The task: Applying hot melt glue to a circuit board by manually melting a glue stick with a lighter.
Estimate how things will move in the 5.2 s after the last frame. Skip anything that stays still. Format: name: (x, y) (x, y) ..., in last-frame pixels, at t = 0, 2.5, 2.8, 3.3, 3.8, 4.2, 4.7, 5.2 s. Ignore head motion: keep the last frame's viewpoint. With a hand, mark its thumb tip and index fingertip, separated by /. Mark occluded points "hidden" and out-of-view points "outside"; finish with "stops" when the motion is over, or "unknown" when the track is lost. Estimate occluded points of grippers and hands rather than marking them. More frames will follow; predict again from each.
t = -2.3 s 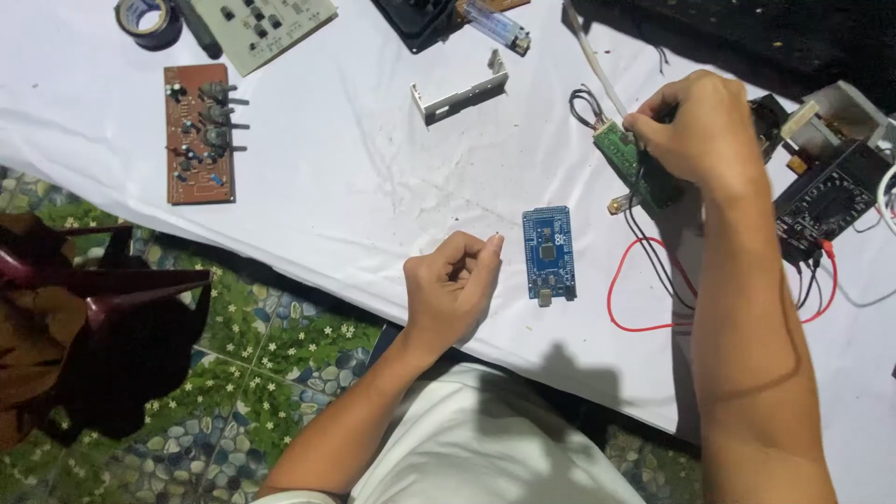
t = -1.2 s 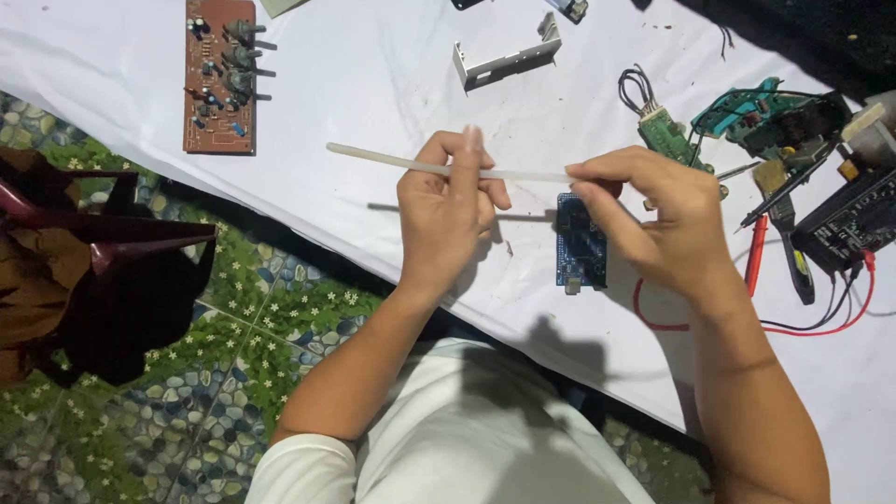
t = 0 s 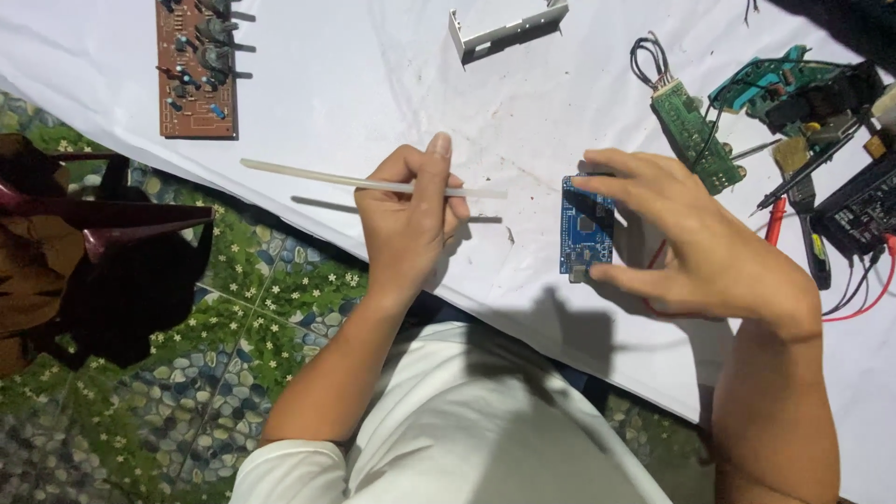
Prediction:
translucent hot glue stick: (375, 185) (424, 207) (420, 207) (423, 205) (448, 172) (570, 251) (524, 290) (497, 230)
clear plastic lighter: hidden outside outside outside (661, 84) (640, 250) (628, 278) (645, 287)
left hand: (441, 143)/(451, 188) (506, 197)/(491, 227) (501, 197)/(480, 233) (501, 200)/(477, 236) (489, 199)/(489, 274) (571, 301)/(517, 354) (536, 210)/(514, 300) (532, 207)/(543, 261)
right hand: (594, 278)/(574, 186) outside outside (603, 1)/outside (670, 90)/(689, 59) (636, 235)/(622, 215) (588, 264)/(588, 247) (578, 295)/(572, 268)

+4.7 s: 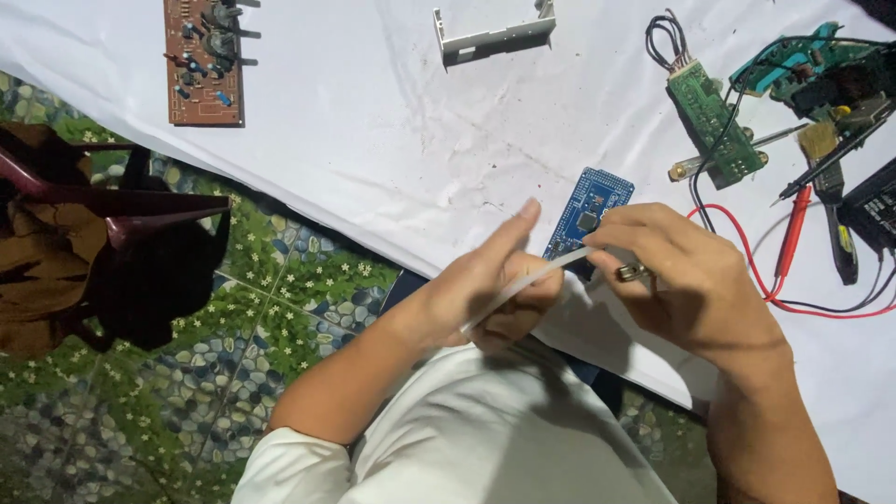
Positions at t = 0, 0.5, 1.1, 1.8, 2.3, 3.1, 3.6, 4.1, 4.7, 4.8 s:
translucent hot glue stick: (526, 283) (498, 221) (455, 202) (460, 179) (448, 175) stops
clear plastic lighter: (630, 272) (642, 282) (621, 234) (642, 216) (623, 233) (609, 228) (608, 230) (600, 226) stops
left hand: (539, 201)/(515, 293) (532, 198)/(544, 254) (438, 160)/(473, 207) (447, 134)/(472, 182) (434, 130)/(461, 175) (429, 130)/(459, 175) (430, 130)/(460, 177) stops
right hand: (593, 257)/(594, 239) (582, 289)/(576, 261) (588, 255)/(595, 210) (623, 221)/(616, 185) (594, 233)/(608, 210) (588, 231)/(594, 205) (582, 233)/(596, 214) (578, 228)/(586, 209) stops

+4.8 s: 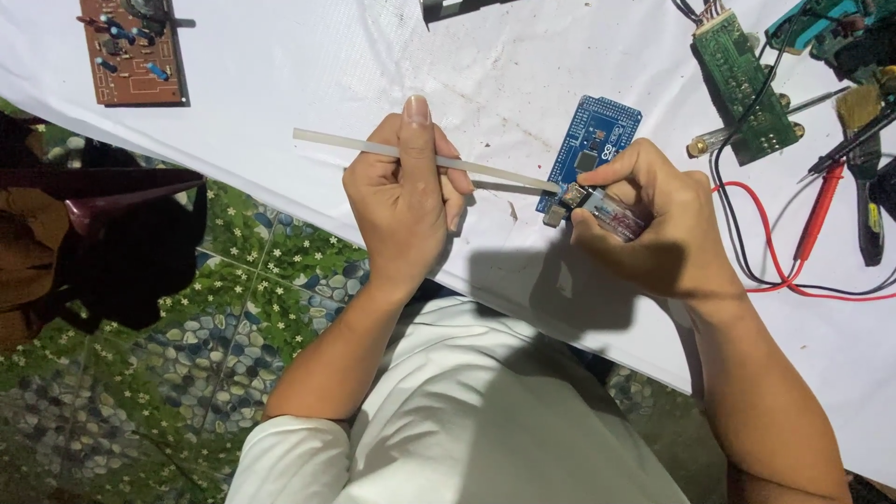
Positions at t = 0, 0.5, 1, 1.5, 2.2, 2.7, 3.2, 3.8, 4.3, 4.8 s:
translucent hot glue stick: (427, 158) (426, 158) (426, 158) (427, 157) (428, 158) (428, 158) (429, 160) (426, 171) (429, 172) (432, 176)
clear plastic lighter: (605, 210) (605, 211) (604, 210) (605, 210) (606, 210) (606, 209) (614, 204) (639, 194) (626, 195) (611, 215)
left hand: (416, 109)/(450, 164) (414, 110)/(452, 163) (412, 112)/(451, 161) (413, 112)/(452, 161) (413, 109)/(452, 163) (417, 110)/(452, 163) (420, 116)/(456, 165) (426, 128)/(465, 181) (429, 132)/(469, 182) (449, 137)/(470, 185)
right hand: (576, 215)/(589, 190) (574, 217)/(587, 190) (574, 214)/(587, 190) (574, 214)/(588, 190) (574, 214)/(589, 190) (575, 214)/(590, 190) (587, 205)/(592, 175) (614, 193)/(632, 158) (603, 198)/(624, 152) (575, 222)/(588, 167)

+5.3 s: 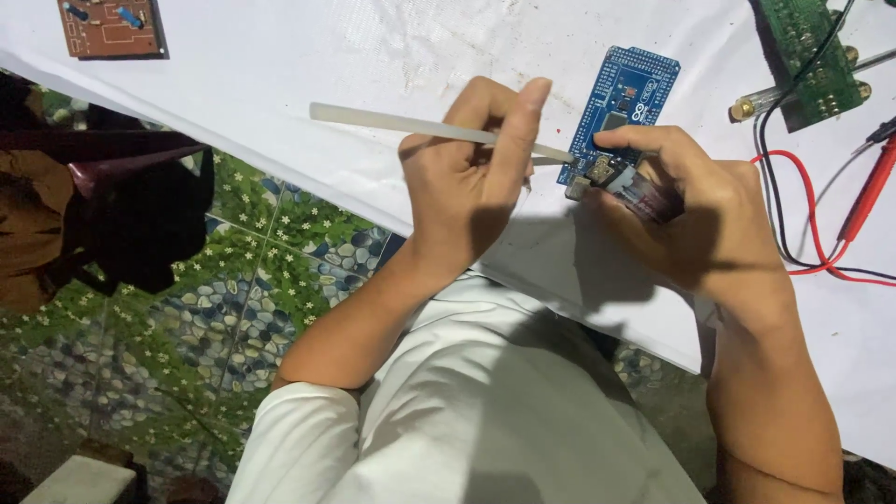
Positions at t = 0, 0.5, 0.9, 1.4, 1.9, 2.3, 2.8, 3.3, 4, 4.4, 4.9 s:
translucent hot glue stick: (448, 132) (453, 126) (464, 107) (471, 103) (467, 105) (457, 109) (477, 115) (488, 161) (453, 163) (450, 167) (450, 186)
left hand: (535, 101)/(530, 150) (539, 107)/(536, 135) (541, 100)/(525, 150) (540, 100)/(520, 150) (538, 100)/(515, 149) (542, 105)/(529, 154) (556, 110)/(520, 157) (547, 143)/(519, 186) (565, 119)/(525, 167) (565, 123)/(526, 175) (564, 137)/(525, 185)
right hand: (593, 198)/(605, 138) (594, 195)/(600, 142) (594, 196)/(599, 143) (592, 199)/(590, 155) (591, 195)/(597, 154) stops

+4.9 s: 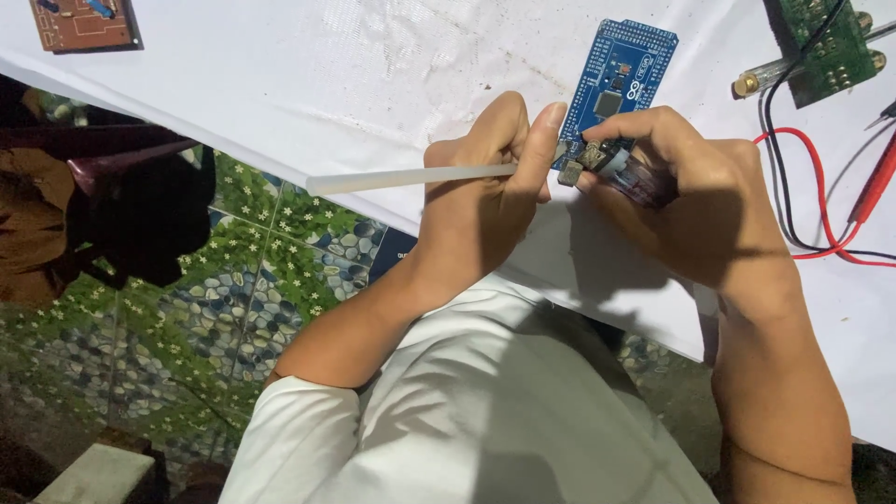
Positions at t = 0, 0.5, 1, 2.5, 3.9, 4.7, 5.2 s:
translucent hot glue stick: (437, 175) (436, 200) (418, 187) (437, 190) (312, 197) (323, 185) (322, 189)
clear plastic lighter: (626, 171) (628, 171) (627, 173) (615, 185) (626, 177) (616, 181) (611, 183)
left hand: (555, 121)/(516, 173) (546, 137)/(511, 190) (520, 113)/(488, 170) (533, 96)/(496, 150) (448, 72)/(452, 151) (452, 66)/(441, 146) (449, 74)/(443, 149)
right hand: (591, 185)/(600, 139) (590, 184)/(598, 136) (589, 183)/(598, 135) (598, 201)/(574, 155) (584, 193)/(590, 143) (590, 197)/(594, 131) (597, 194)/(577, 129)

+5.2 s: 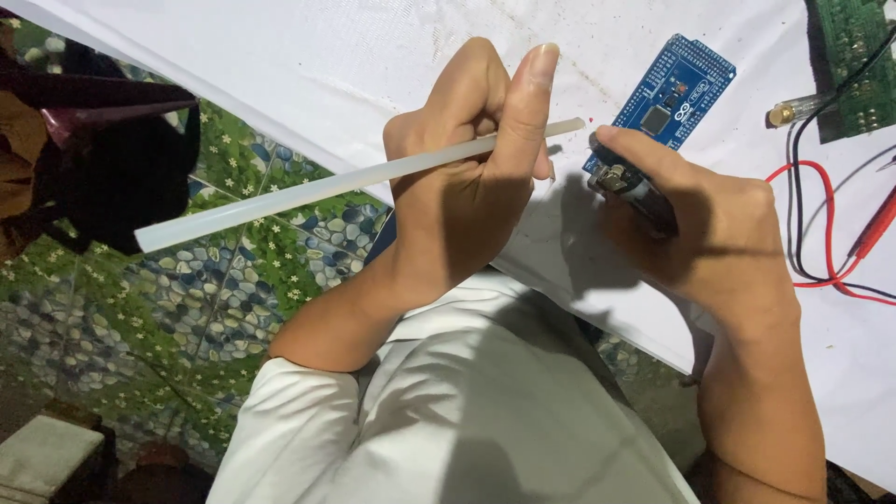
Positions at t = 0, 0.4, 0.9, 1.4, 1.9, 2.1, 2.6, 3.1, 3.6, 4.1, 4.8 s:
translucent hot glue stick: (381, 172) (328, 207) (278, 186) (195, 143) (236, 156) (200, 163) (170, 176) (245, 122) (247, 96) (238, 98) (236, 98)
clear plastic lighter: (638, 196) (632, 195) (632, 195) (639, 189) (693, 198) (679, 185) (650, 201) (700, 154) (649, 191) (606, 199) (616, 184)
left hand: (544, 68)/(509, 145) (525, 62)/(490, 162) (440, 42)/(461, 119) (356, 26)/(396, 86) (343, 18)/(379, 99) (312, 17)/(368, 108) (315, 20)/(355, 120) (351, 10)/(383, 89) (307, 0)/(355, 55) (294, 3)/(349, 63) (299, 3)/(350, 66)
right hand: (622, 205)/(612, 138) (625, 206)/(608, 145) (619, 208)/(610, 149) (624, 196)/(630, 135) (645, 197)/(671, 142) (662, 184)/(669, 140) (635, 180)/(611, 154) (686, 178)/(705, 105) (640, 195)/(651, 162) (607, 200)/(626, 181) (624, 195)/(632, 167)

